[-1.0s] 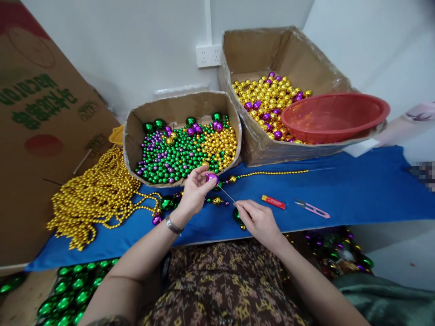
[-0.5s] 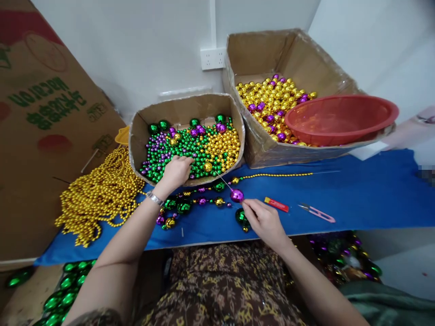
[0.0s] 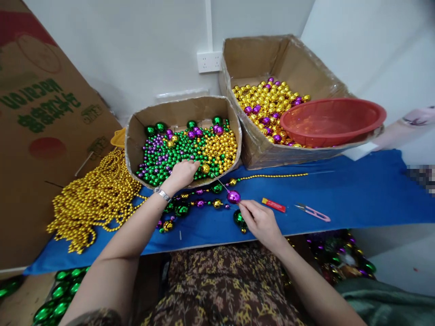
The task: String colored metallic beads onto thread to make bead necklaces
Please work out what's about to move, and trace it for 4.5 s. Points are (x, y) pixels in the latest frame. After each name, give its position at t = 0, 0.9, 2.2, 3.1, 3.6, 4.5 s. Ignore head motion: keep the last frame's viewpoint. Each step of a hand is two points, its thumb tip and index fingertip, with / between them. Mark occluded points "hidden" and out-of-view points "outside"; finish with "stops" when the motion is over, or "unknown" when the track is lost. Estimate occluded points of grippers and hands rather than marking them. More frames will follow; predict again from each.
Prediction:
large gold bead: (205, 168) (205, 168) (202, 162) (213, 178) (214, 180) (216, 183)
small green bead: hidden (202, 167) (222, 187) (222, 187) (219, 188) (224, 189)
left hand: (191, 169)/(197, 169) (201, 166)/(204, 164) (198, 157)/(204, 157) (210, 175)/(214, 170) (212, 178)/(215, 174) (187, 173)/(189, 177)
right hand: (241, 206)/(236, 206) (237, 206)/(231, 208) (238, 205)/(232, 205) (238, 205)/(232, 206) (235, 208)/(229, 206) (237, 204)/(236, 193)

